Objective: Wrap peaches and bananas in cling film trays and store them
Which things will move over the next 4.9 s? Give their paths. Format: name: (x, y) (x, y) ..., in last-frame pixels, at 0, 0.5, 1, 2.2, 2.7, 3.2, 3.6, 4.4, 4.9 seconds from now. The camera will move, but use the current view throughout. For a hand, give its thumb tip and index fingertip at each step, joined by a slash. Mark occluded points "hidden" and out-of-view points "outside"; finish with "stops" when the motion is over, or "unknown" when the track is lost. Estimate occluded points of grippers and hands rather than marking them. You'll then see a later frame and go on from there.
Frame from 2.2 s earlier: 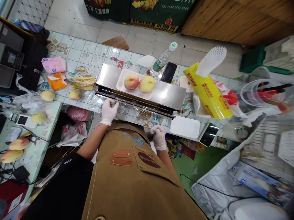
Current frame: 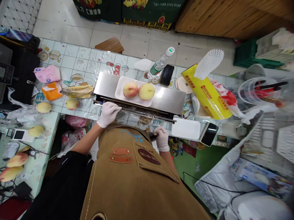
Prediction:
clear cling film sheet: (136, 117) (134, 119) (132, 118) (130, 129) (135, 122) (148, 84) (150, 65) (139, 88) (138, 92)
left hand: (120, 109)/(120, 110) (114, 110)/(109, 119) unknown
right hand: (155, 130)/(156, 133) (155, 129)/(156, 133) (156, 121)/(146, 121) (167, 146)/(158, 160) (198, 146)/(162, 141) unknown

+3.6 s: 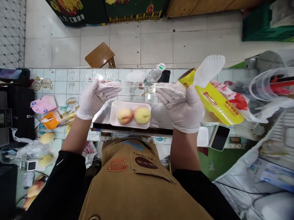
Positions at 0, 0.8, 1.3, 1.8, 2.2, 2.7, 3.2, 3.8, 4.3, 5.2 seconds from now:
clear cling film sheet: (136, 98) (132, 108) (132, 113) (131, 114) (131, 115) (131, 116) (130, 117) (130, 114) (131, 114) (130, 111)
left hand: (95, 75)/(114, 83) (106, 91)/(115, 93) (103, 101)/(110, 98) unknown
right hand: (192, 82)/(168, 86) (164, 97)/(156, 95) (163, 106)/(156, 103) (167, 103)/(158, 99) (173, 113)/(161, 106) (154, 114)/(152, 109) (151, 116)/(148, 119) (149, 106)/(145, 106) (152, 102)/(150, 103) (149, 97)/(147, 99)

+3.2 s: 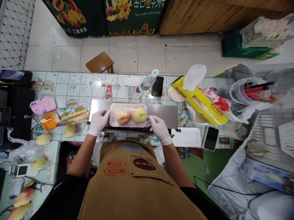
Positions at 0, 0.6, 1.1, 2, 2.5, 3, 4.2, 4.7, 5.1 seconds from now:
clear cling film sheet: (129, 116) (129, 114) (129, 114) (129, 111) (129, 109) (123, 148) (133, 136) (129, 154) (69, 121)
left hand: (109, 111)/(110, 113) (110, 106)/(115, 106) (110, 106)/(111, 106) (114, 96)/(113, 97) (122, 90)/(119, 96) (113, 159)/(111, 164) (153, 137)/(156, 137) (129, 161)/(132, 156) (69, 122)/(73, 117)
right hand: (148, 115)/(146, 119) (146, 106)/(142, 107) (149, 104)/(147, 104) (146, 98)/(144, 100) (137, 100)/(136, 103) (130, 160)/(130, 163) unknown

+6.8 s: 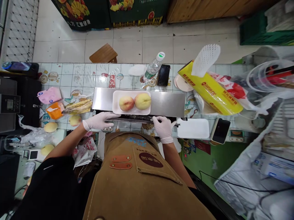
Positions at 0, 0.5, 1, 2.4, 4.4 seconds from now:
clear cling film sheet: (135, 119) (135, 119) (135, 119) (133, 127) (139, 87)
left hand: (113, 124)/(121, 116) (120, 125)/(126, 114) (118, 125)/(126, 115) (119, 120)/(120, 135) (104, 71)/(121, 80)
right hand: (153, 117)/(152, 122) (153, 117)/(152, 122) (153, 118)/(151, 123) (155, 128)/(160, 136) (174, 69)/(165, 73)

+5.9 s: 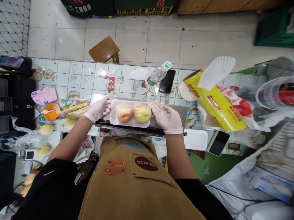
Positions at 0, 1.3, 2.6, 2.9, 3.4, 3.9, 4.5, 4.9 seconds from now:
clear cling film sheet: (131, 111) (131, 114) (130, 119) (129, 119) (129, 116) (130, 115) stops
left hand: (109, 97)/(111, 102) (114, 99)/(117, 102) (109, 124)/(108, 127) (107, 124)/(107, 127) (108, 108)/(109, 115) (113, 103)/(108, 114) (107, 104)/(102, 114) (103, 104)/(100, 114)
right hand: (161, 107)/(157, 99) (146, 103)/(146, 102) (149, 124)/(149, 125) (150, 128)/(151, 130) (150, 111)/(150, 120) (152, 106)/(154, 116) (160, 103)/(159, 113) (157, 105)/(157, 112)

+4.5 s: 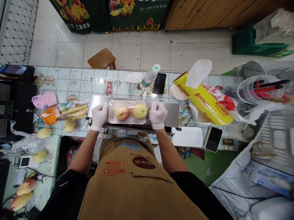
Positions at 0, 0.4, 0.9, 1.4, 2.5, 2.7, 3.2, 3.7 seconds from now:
left hand: (106, 103)/(102, 112) (102, 104)/(99, 113) (107, 103)/(105, 111) (108, 103)/(106, 105) (110, 105)/(112, 97) (108, 104)/(110, 96) (110, 106)/(110, 97) (122, 127)/(116, 102)
right hand: (154, 100)/(154, 110) (152, 103)/(152, 110) (149, 104)/(149, 110) (146, 102)/(148, 99) (144, 107)/(138, 98) (136, 112)/(136, 101) (129, 125)/(135, 103) (130, 124)/(136, 102)

